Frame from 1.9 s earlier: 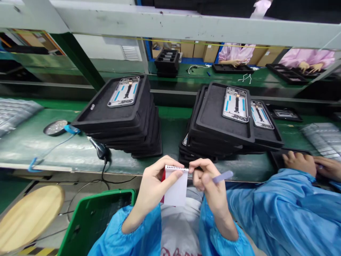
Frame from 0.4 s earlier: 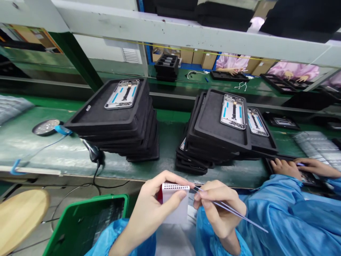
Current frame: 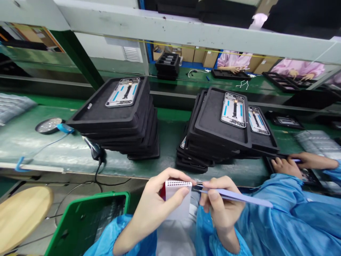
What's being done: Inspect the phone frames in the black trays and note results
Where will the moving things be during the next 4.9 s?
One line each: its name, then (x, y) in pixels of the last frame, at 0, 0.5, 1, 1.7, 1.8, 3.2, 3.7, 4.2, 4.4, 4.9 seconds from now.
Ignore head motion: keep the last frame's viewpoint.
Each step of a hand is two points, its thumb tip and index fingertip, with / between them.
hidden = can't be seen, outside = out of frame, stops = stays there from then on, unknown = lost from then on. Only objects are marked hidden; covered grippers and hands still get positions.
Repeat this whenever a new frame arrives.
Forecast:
white sheet of black dot stickers: (177, 200) (175, 198) (171, 199) (168, 200) (169, 199) (81, 129) (84, 129) (90, 117) (89, 111) (90, 108)
purple tweezers: (233, 195) (230, 194) (230, 205) (224, 200) (224, 199) (132, 71) (136, 73) (133, 64) (136, 69) (138, 74)
left hand: (188, 185)/(190, 183) (185, 181)/(184, 179) (181, 181)/(181, 183) (179, 178)/(180, 183) (179, 179)/(180, 183) (97, 104)/(104, 111) (100, 108)/(105, 111) (99, 109)/(105, 111) (98, 104)/(106, 106) (100, 103)/(105, 103)
right hand: (208, 187)/(202, 185) (206, 190)/(205, 183) (195, 189)/(194, 186) (191, 186)/(186, 185) (191, 186)/(186, 186) (115, 88)/(121, 90) (115, 89)/(121, 92) (96, 55)/(124, 91) (102, 64)/(126, 93) (112, 78)/(124, 94)

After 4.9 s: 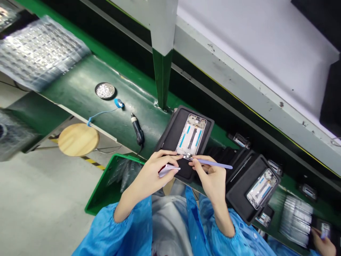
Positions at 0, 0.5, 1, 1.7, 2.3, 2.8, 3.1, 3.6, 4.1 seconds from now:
white sheet of black dot stickers: (168, 171) (168, 171) (169, 171) (148, 170) (166, 193) outside outside (247, 249) (237, 253)
purple tweezers: (212, 164) (211, 163) (209, 168) (205, 174) (213, 179) outside outside outside hidden
black tray with phone frame: (188, 142) (188, 142) (188, 142) (177, 146) (187, 152) outside outside outside outside
left hand: (174, 166)/(178, 168) (174, 167)/(177, 168) (175, 167)/(178, 170) (159, 155)/(151, 149) (175, 173)/(160, 164) outside/(260, 239) outside/(247, 225) (288, 227)/(243, 193) (252, 217)/(244, 208)
right hand: (191, 156)/(191, 158) (191, 156)/(190, 158) (193, 160)/(188, 160) (200, 175)/(198, 173) (206, 184)/(209, 182) outside outside outside/(332, 219) unknown

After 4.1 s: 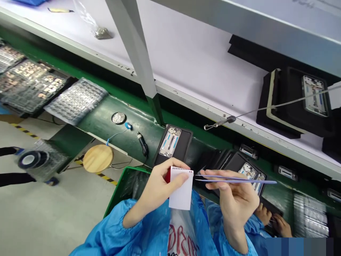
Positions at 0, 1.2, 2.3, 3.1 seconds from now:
white sheet of black dot stickers: (181, 188) (173, 186) (162, 169) (162, 168)
purple tweezers: (236, 181) (218, 176) (178, 148) (178, 149)
left hand: (188, 173)/(188, 172) (182, 172)/(182, 175) (164, 164)/(166, 165) (164, 164)/(166, 165)
right hand: (219, 175)/(218, 172) (201, 173)/(203, 173) (170, 149)/(172, 151) (170, 149)/(172, 151)

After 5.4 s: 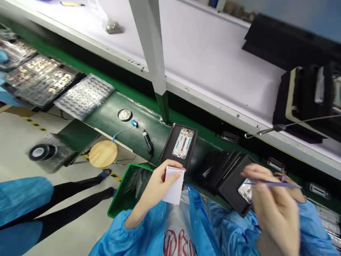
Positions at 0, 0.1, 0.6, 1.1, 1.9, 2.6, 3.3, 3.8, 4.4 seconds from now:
white sheet of black dot stickers: (173, 185) (175, 185) (174, 187) (173, 185) (172, 184) (169, 171) (172, 169) (172, 169) (162, 167)
purple tweezers: hidden (235, 178) (209, 167) (205, 171) (208, 179) (197, 153) (192, 152) (195, 154) (197, 157)
left hand: (183, 172)/(181, 169) (182, 173)/(181, 169) (183, 174)/(179, 176) (179, 172)/(178, 174) (176, 171)/(179, 171) (171, 164)/(174, 165) (173, 164)/(176, 164) (172, 163)/(175, 163) (164, 156)/(166, 157)

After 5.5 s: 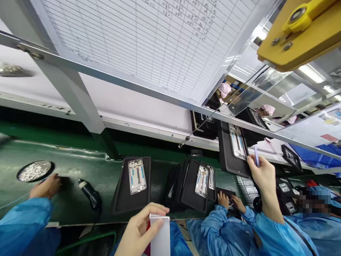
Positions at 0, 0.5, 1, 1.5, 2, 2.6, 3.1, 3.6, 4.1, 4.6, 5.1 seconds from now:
white sheet of black dot stickers: (160, 235) (154, 234) (137, 221) (136, 223) (131, 225) (131, 226) (131, 218) (133, 206) (133, 207) (130, 209) (191, 182)
purple tweezers: (257, 157) (221, 164) (183, 172) (153, 186) (159, 191) (160, 193) (158, 183) (151, 176) (150, 177) (165, 175) hidden
black tray with phone frame: (234, 148) (220, 123) hidden hidden hidden hidden hidden hidden hidden hidden (219, 111)
left hand: (161, 214)/(164, 218) (153, 212)/(156, 214) (141, 199)/(141, 197) (140, 204)/(141, 205) (136, 206)/(138, 205) (135, 204)/(138, 206) (133, 202)/(136, 202) (135, 197)/(137, 196) (134, 197)/(136, 196) (131, 197)/(133, 198) (202, 155)/(199, 164)
right hand: (245, 156)/(244, 158) (232, 115)/(229, 123) (179, 177)/(176, 175) (141, 194)/(139, 193) (145, 200)/(145, 195) (145, 203)/(144, 199) (148, 183)/(151, 186) (142, 178)/(144, 180) (141, 180)/(143, 181) (160, 174)/(158, 178) (240, 133)/(238, 139)

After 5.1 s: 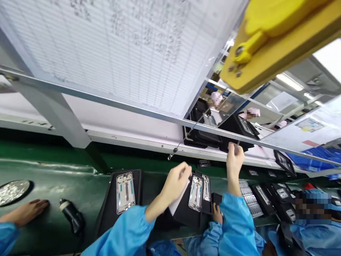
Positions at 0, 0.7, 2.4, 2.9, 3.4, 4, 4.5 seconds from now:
white sheet of black dot stickers: (179, 197) (184, 145) hidden (156, 172) (96, 248) outside outside
purple tweezers: hidden hidden hidden (233, 149) (139, 205) (195, 180) (244, 158)
black tray with phone frame: (123, 199) (123, 199) (123, 199) (123, 199) (124, 195) (174, 207) (221, 151)
left hand: (190, 166)/(188, 176) (193, 126)/(189, 126) unknown
right hand: (229, 141)/(227, 147) (218, 128)/(219, 130) (215, 126)/(215, 127) (227, 150)/(222, 152) (131, 201)/(135, 203) (193, 209)/(188, 204) (235, 155)/(232, 160)

